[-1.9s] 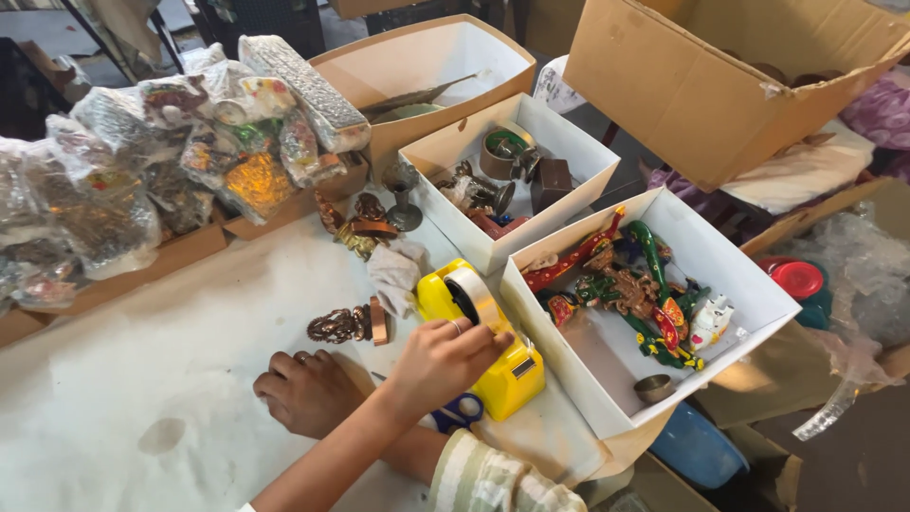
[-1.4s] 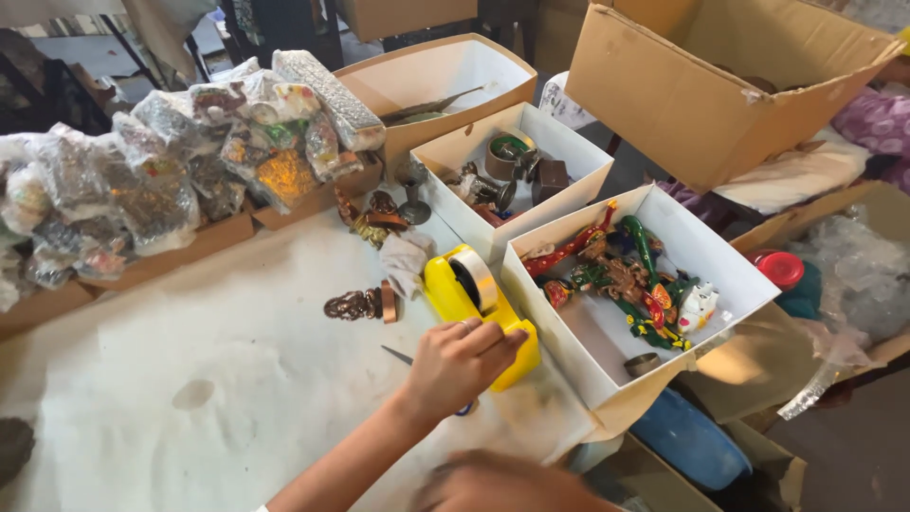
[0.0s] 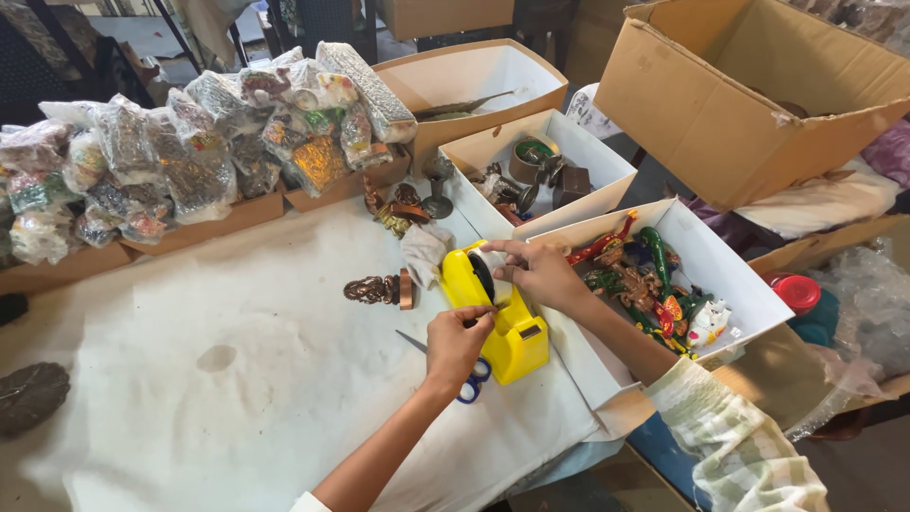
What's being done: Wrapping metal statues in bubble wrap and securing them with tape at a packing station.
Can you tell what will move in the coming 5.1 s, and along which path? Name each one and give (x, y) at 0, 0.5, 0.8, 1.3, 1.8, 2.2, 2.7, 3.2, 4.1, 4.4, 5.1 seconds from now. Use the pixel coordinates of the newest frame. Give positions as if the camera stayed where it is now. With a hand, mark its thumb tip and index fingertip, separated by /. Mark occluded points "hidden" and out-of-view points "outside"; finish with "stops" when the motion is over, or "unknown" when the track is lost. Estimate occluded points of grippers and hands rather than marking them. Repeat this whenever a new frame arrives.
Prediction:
left hand: (489, 317)/(491, 310) (495, 311)/(496, 310) (502, 307)/(502, 314) (502, 302)/(486, 318) (503, 301)/(478, 321) (503, 329)/(500, 324) (522, 351)/(522, 336) (519, 352)/(524, 339) (518, 354)/(523, 347) (521, 367)/(521, 365) (468, 395)/(478, 384)
right hand: (495, 274)/(486, 247) (489, 265)/(481, 244) (485, 256)/(479, 243) (526, 305)/(516, 282) (520, 318)/(519, 306) (536, 332)/(532, 326) (541, 343)/(538, 335) (538, 346)/(541, 342) (534, 349)/(545, 347) (545, 356)/(550, 355) (600, 374)/(605, 366)

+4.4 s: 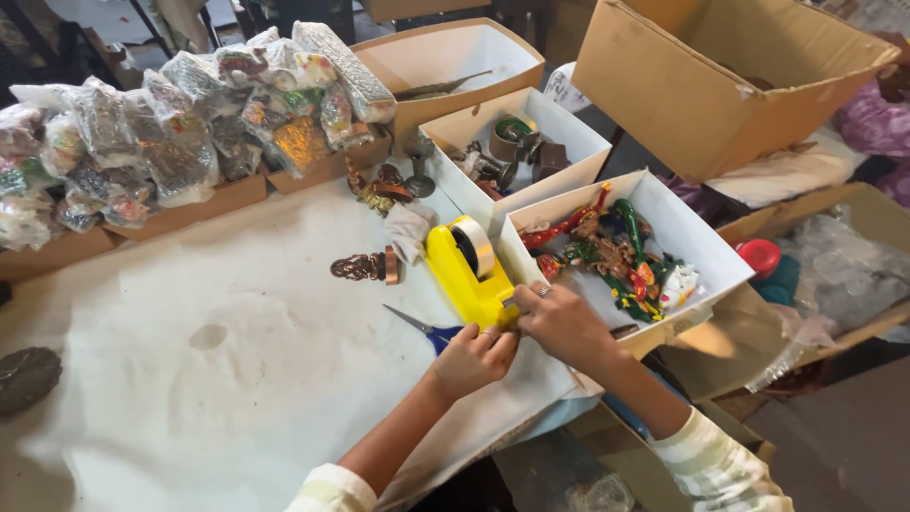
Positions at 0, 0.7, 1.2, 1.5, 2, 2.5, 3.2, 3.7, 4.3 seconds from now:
left hand: (505, 337)/(505, 335) (455, 362)/(464, 350) (442, 392)/(448, 369) (436, 429)/(444, 406) (402, 433)/(408, 413) (306, 371)/(291, 338) outside outside outside
right hand: (528, 326)/(532, 324) (579, 340)/(584, 332) (550, 408)/(504, 368) (492, 457)/(447, 423) (455, 454)/(411, 426) (332, 414)/(316, 355) (316, 395)/(293, 361) stops

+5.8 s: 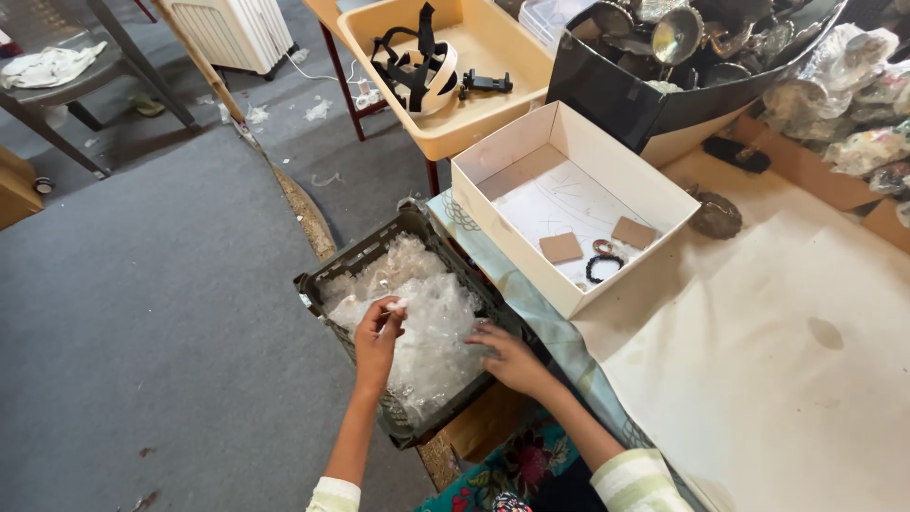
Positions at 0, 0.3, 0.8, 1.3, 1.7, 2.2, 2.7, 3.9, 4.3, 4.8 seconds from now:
sheet of bubble wrap: (427, 330) (410, 321) (408, 331) (428, 357) (415, 341) (519, 339) (675, 351) (851, 402) (858, 396) (873, 411)
left hand: (399, 311)/(400, 302) (406, 333)/(373, 311) (439, 361)/(433, 331) (416, 360)/(422, 319) (433, 343)/(419, 280) (467, 312)/(471, 261) (579, 296)/(585, 276) (794, 342)/(788, 313) (824, 435)/(868, 365) (820, 448)/(849, 417)
right hand: (482, 363)/(462, 345) (471, 375)/(463, 345) (454, 392)/(440, 363) (452, 370)/(434, 362) (502, 337)/(475, 325) (610, 352)/(597, 312) (786, 402)/(776, 345) outside (904, 455)/outside (886, 464)/outside

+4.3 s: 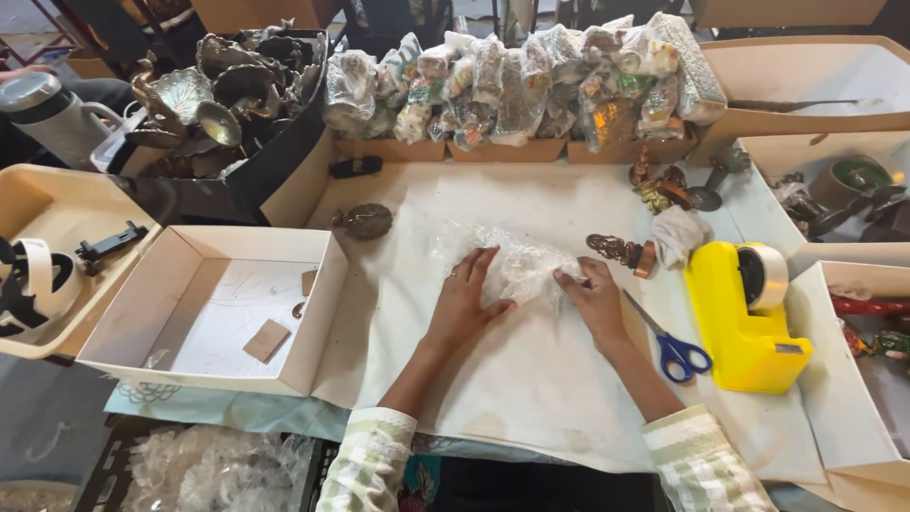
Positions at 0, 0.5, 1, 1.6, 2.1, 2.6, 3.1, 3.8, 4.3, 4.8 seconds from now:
sheet of bubble wrap: (512, 263) (518, 268) (529, 261) (525, 259) (509, 254) (502, 256) (507, 259) (498, 253) (502, 245) (502, 245)
left hand: (513, 303)/(490, 246) (521, 311)/(516, 280) (488, 292)/(494, 280) (512, 294)/(501, 269) (495, 300)/(511, 263) (497, 305)/(508, 283) (499, 309)/(514, 279) (508, 297)/(511, 274) (516, 300)/(526, 289) (518, 304)/(525, 295)
right hand: (559, 274)/(572, 261) (547, 290)/(562, 256) (624, 252)/(636, 230) (624, 264)/(638, 237) (565, 303)/(568, 268) (526, 297)/(517, 283) outside (519, 334)/(509, 290) (519, 333)/(515, 295) (517, 338)/(510, 301)

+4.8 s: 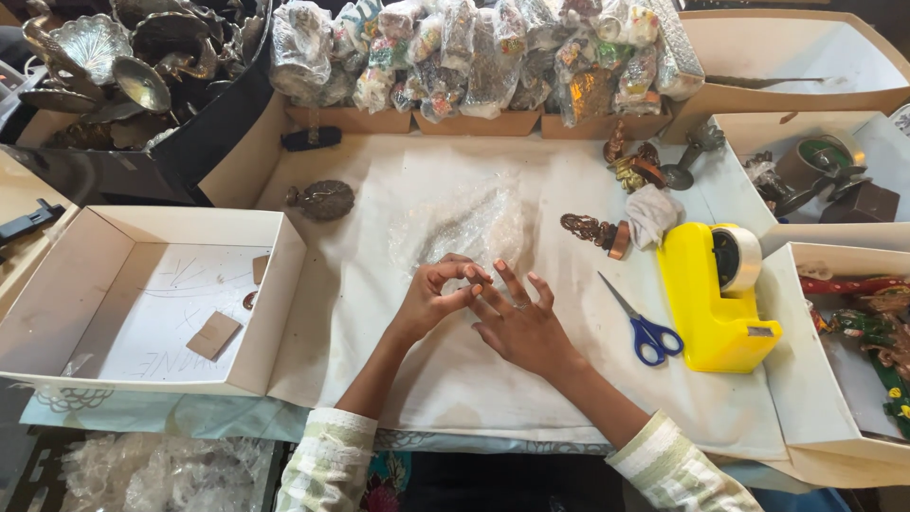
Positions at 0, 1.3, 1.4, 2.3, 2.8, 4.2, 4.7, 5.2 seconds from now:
sheet of bubble wrap: (464, 228) (464, 228) (456, 235) (467, 245) (471, 249) (469, 255) (487, 261) (488, 266)
left hand: (479, 292)/(486, 282) (486, 296)/(488, 285) (485, 284)/(480, 269) (466, 291)/(472, 285) (459, 288)/(460, 283) (486, 287)/(482, 274) (460, 267)/(455, 263) (425, 248)/(437, 261)
right hand: (478, 325)/(470, 288) (490, 313)/(482, 307) (512, 289)/(502, 278) (523, 288)/(529, 283) (521, 295)/(546, 285) (493, 310)/(511, 281) (497, 293)/(515, 295) (520, 283)/(530, 280)

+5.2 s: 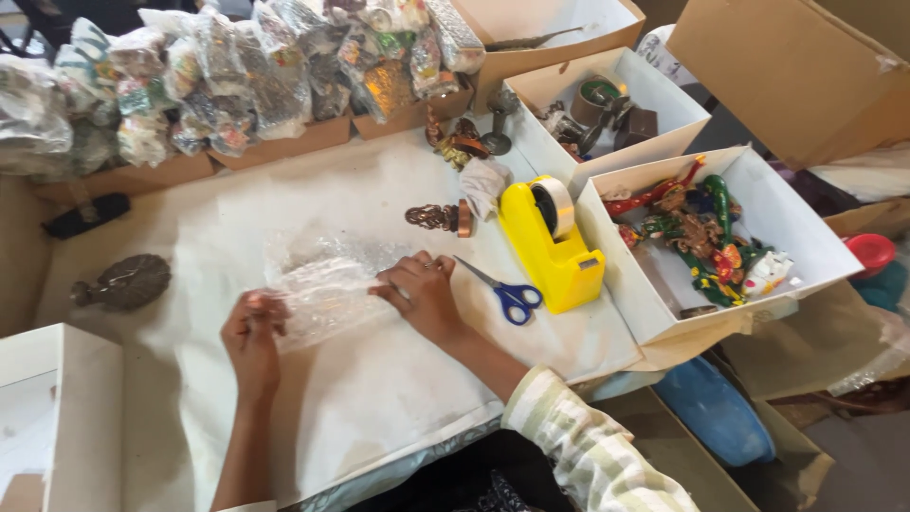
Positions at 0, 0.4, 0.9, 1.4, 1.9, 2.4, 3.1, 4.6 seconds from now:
sheet of bubble wrap: (334, 289) (335, 281) (323, 279) (321, 283) (338, 274) (343, 292) (351, 312) (347, 320)
left hand: (255, 297)/(279, 303) (353, 342)/(360, 336) (382, 364)/(389, 351) (381, 359)/(381, 347) (363, 354)/(365, 347) (253, 308)/(235, 306) (286, 309)/(280, 301) (163, 308)/(177, 265)
right hand: (374, 292)/(383, 286) (436, 253)/(420, 231) (391, 287)/(377, 248) (387, 296)/(358, 272) (374, 333)/(358, 305) (372, 340)/(373, 327) (365, 350)/(338, 307) (365, 360)/(347, 307)

